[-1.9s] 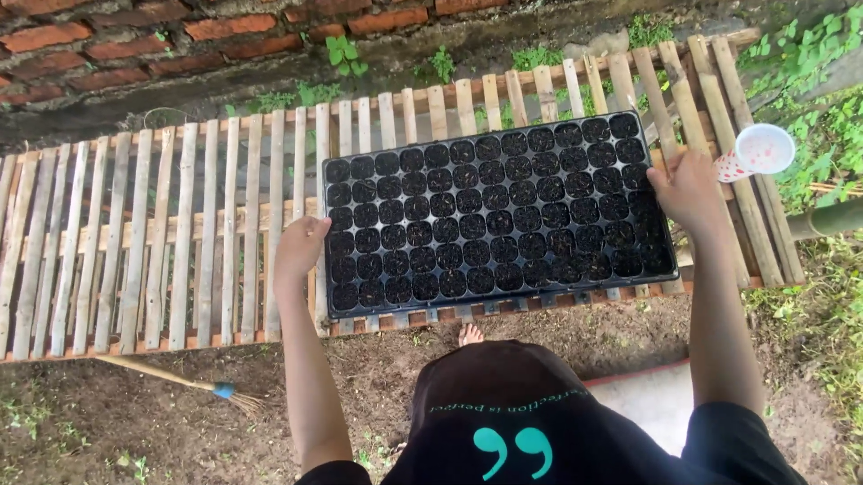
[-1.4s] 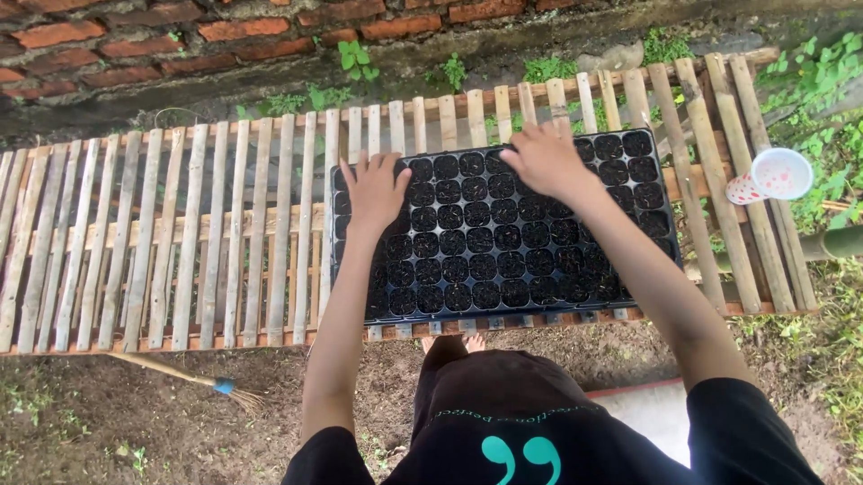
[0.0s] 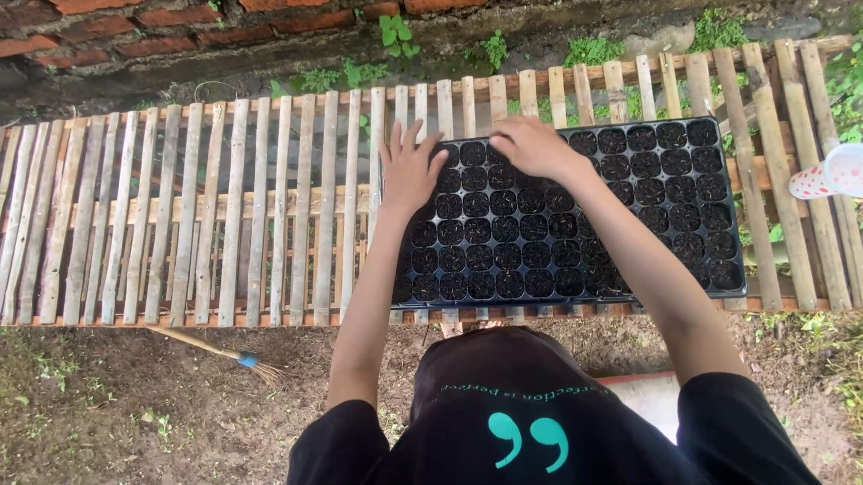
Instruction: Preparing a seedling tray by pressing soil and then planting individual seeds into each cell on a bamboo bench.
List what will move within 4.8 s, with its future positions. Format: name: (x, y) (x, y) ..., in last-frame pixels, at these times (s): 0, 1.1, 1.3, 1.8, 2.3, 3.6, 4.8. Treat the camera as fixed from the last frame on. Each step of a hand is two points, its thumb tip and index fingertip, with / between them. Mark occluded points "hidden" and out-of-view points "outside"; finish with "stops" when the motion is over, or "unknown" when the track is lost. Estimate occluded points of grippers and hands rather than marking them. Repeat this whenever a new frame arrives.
left hand: (446, 150)/(441, 137) (425, 160)/(421, 159) (430, 159)/(422, 159) (426, 172)/(418, 172) (420, 161)/(414, 161) (413, 157)/(407, 159) (438, 161)/(433, 160)
right hand: (489, 141)/(488, 141) (481, 160)/(481, 139) (480, 158)/(480, 138) (445, 188)/(433, 179) (445, 201)/(433, 180) (452, 209)/(434, 179) (457, 202)/(444, 180)

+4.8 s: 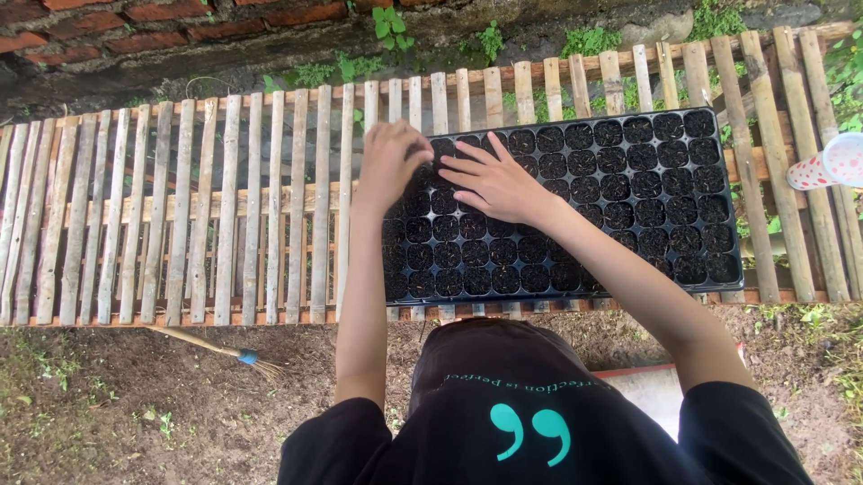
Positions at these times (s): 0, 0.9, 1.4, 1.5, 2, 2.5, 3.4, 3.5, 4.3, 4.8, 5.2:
left hand: (435, 155)/(429, 154) (452, 191)/(439, 164) (456, 195)/(442, 160) (453, 196)/(441, 162) (430, 181)/(430, 161) (424, 178)/(413, 185) (401, 206)/(392, 219) (399, 206)/(394, 213) (397, 216)/(398, 200) (492, 196)/(493, 181) (680, 167)/(692, 129)
right hand: (454, 197)/(440, 175) (459, 196)/(447, 167) (463, 196)/(446, 170) (463, 194)/(445, 168) (455, 190)/(439, 162) (448, 197)/(433, 166) (443, 203)/(433, 177) (439, 202)/(426, 165) (447, 204)/(438, 181) (514, 202)/(512, 178) (703, 171)/(744, 153)

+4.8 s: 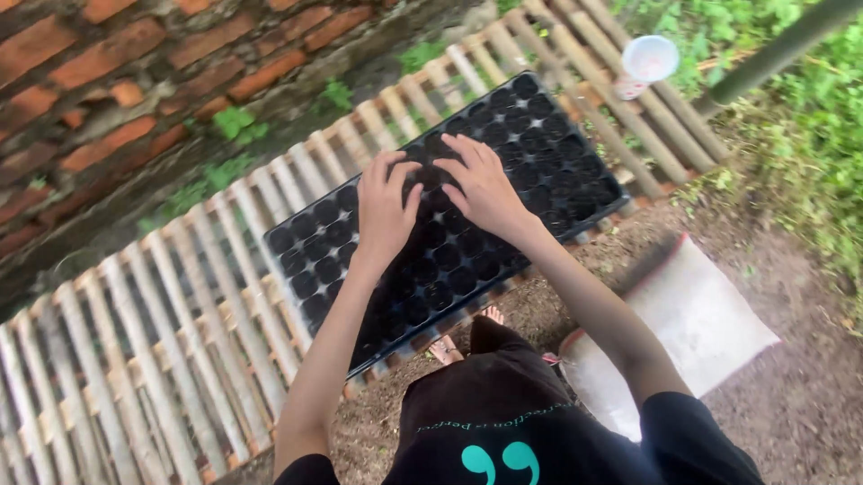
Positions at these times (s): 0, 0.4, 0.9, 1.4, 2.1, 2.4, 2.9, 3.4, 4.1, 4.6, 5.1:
white plastic cup with red dots: (645, 66) (645, 66) (661, 90) (690, 81) (671, 73) (622, 67) (616, 99) (623, 94) (617, 93) (621, 91) (690, 66)
small pile of yellow seeds: hidden hidden (654, 99) (678, 93) (656, 87) (624, 78) hidden hidden hidden (603, 107) (594, 124)
left hand: (420, 185)/(417, 170) (589, 117)/(589, 79) (641, 107)/(644, 73) (637, 85)/(648, 66) (547, 84)/(619, 53) (542, 91)/(597, 72) (554, 91)/(604, 69) (562, 91)/(611, 68) (560, 89)/(609, 62) (563, 89)/(610, 61) (586, 87)/(621, 61)
right hand: (446, 186)/(437, 163) (611, 117)/(640, 91) (638, 110)/(683, 65) (653, 93)/(711, 63) (637, 92)/(689, 50) (600, 89)/(640, 51) (608, 103)/(618, 85) (611, 100)/(620, 91) (597, 104)/(611, 93) (606, 99)/(620, 91) (654, 82)/(708, 50)

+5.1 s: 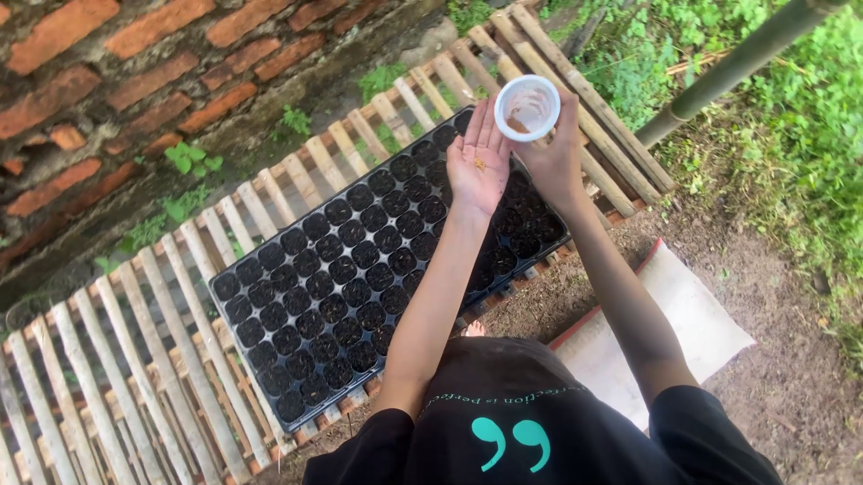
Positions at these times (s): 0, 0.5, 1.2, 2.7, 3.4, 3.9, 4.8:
white plastic cup with red dots: (527, 110) (585, 95) (578, 96) (565, 91) stops
small pile of yellow seeds: (480, 164) (496, 164) (490, 166) (406, 173) (407, 171) (408, 172) (415, 159)
left hand: (461, 134)/(484, 103) (477, 135)/(508, 106) (471, 137)/(500, 107) (385, 146)/(404, 113) (386, 147)/(405, 113) (387, 148)/(404, 114) (383, 135)/(409, 97)
right hand: (505, 128)/(540, 91) (563, 112)/(590, 90) (557, 123)/(615, 77) (475, 127)/(465, 128) (481, 113)/(467, 118) (487, 118)/(465, 124) (425, 160)/(426, 151)

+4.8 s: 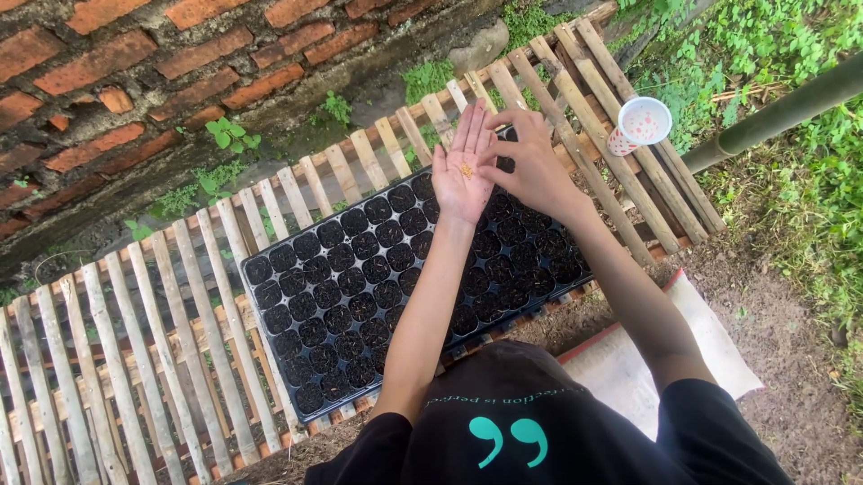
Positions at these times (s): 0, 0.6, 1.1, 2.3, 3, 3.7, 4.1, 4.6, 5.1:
small pile of yellow seeds: (465, 170) (470, 174) (475, 174) (479, 173) (481, 176) (483, 176) (484, 175) stops
left hand: (436, 141)/(469, 107) (440, 144)/(480, 113) (449, 147)/(483, 117) (451, 144)/(488, 112) (455, 147)/(490, 118) (453, 145)/(494, 112) (456, 142)/(496, 110) (458, 148)/(495, 121) (459, 146)/(498, 116)
right hand: (480, 175)/(482, 166) (477, 175)/(479, 169) (483, 170)/(486, 166) (486, 177)/(485, 167) (487, 176)/(490, 169) (485, 176)/(493, 167) (487, 173)/(494, 166) (492, 153)/(489, 152) (501, 146)/(498, 144)

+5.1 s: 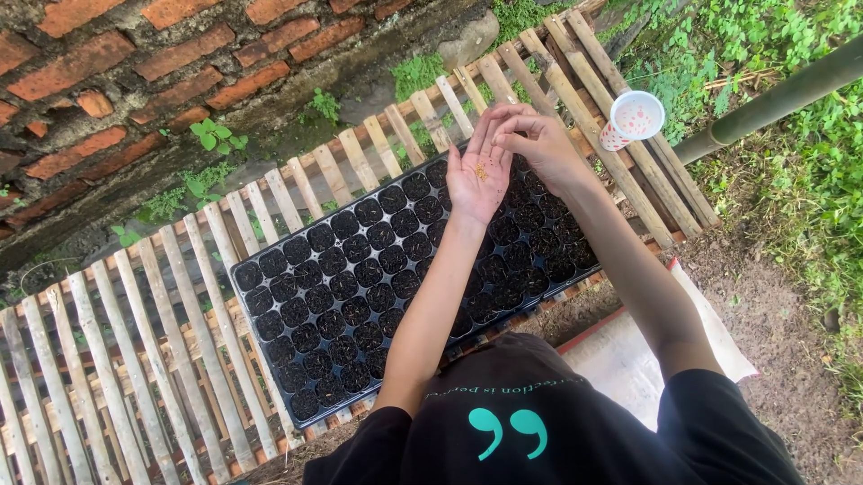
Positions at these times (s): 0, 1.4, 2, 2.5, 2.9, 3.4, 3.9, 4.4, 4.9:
small pile of yellow seeds: (481, 172) (467, 170) (464, 171) (465, 173) (465, 173) (467, 174) (465, 173) (461, 173) (434, 172)
left hand: (449, 143)/(488, 112) (437, 141)/(474, 106) (434, 143)/(472, 108) (434, 144)/(471, 110) (437, 144)/(473, 110) (437, 144)/(474, 111) (435, 144)/(472, 112) (429, 145)/(465, 111) (399, 150)/(428, 111)
right hand: (491, 143)/(489, 141) (515, 127)/(517, 123) (517, 139)/(511, 123) (517, 143)/(511, 126) (515, 149)/(508, 131) (504, 160)/(501, 140) (513, 150)/(509, 131) (509, 155)/(504, 137) (511, 144)/(496, 142)

